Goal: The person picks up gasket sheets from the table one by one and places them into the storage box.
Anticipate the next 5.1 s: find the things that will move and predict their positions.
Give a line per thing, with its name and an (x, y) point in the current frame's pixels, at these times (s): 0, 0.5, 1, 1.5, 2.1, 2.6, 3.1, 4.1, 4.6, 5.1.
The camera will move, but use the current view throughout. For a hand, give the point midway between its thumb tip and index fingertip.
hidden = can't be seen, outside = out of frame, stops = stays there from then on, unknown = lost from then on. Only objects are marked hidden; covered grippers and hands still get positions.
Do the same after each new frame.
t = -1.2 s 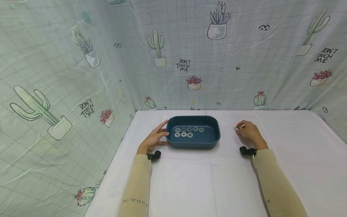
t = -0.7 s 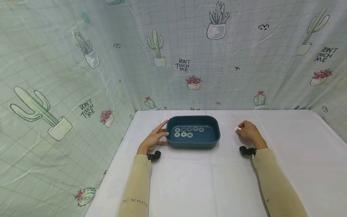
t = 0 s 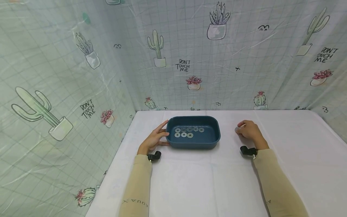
round metal washer gasket: (237, 130) (235, 122) (231, 117) (226, 115) (215, 117) (205, 122) (200, 123) (197, 132) (197, 135) (197, 135)
right hand: (237, 129) (235, 121) (233, 115) (227, 113) (215, 116) (204, 121) (200, 122) (197, 130) (197, 133) (197, 134)

